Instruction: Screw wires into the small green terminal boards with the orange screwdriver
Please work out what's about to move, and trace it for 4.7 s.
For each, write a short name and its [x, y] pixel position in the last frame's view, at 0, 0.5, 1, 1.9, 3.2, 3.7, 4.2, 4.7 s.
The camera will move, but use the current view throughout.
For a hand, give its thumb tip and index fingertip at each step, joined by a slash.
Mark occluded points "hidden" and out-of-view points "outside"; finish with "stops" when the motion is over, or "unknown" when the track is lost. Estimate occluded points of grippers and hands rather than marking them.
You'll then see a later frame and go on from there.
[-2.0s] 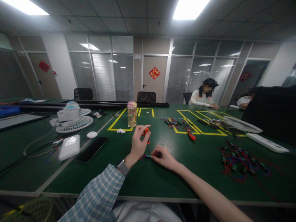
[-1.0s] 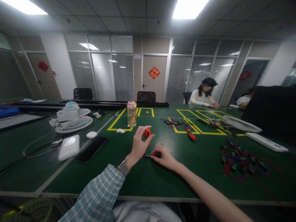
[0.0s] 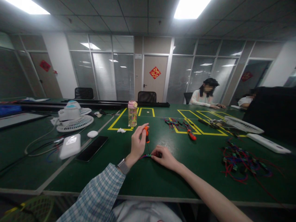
left hand: [145, 130]/[149, 125] [145, 130]/[149, 124] [147, 131]/[151, 126] [152, 133]/[152, 127] [147, 131]/[150, 123] [149, 131]/[152, 125] [154, 134]/[154, 129] [151, 133]/[154, 127]

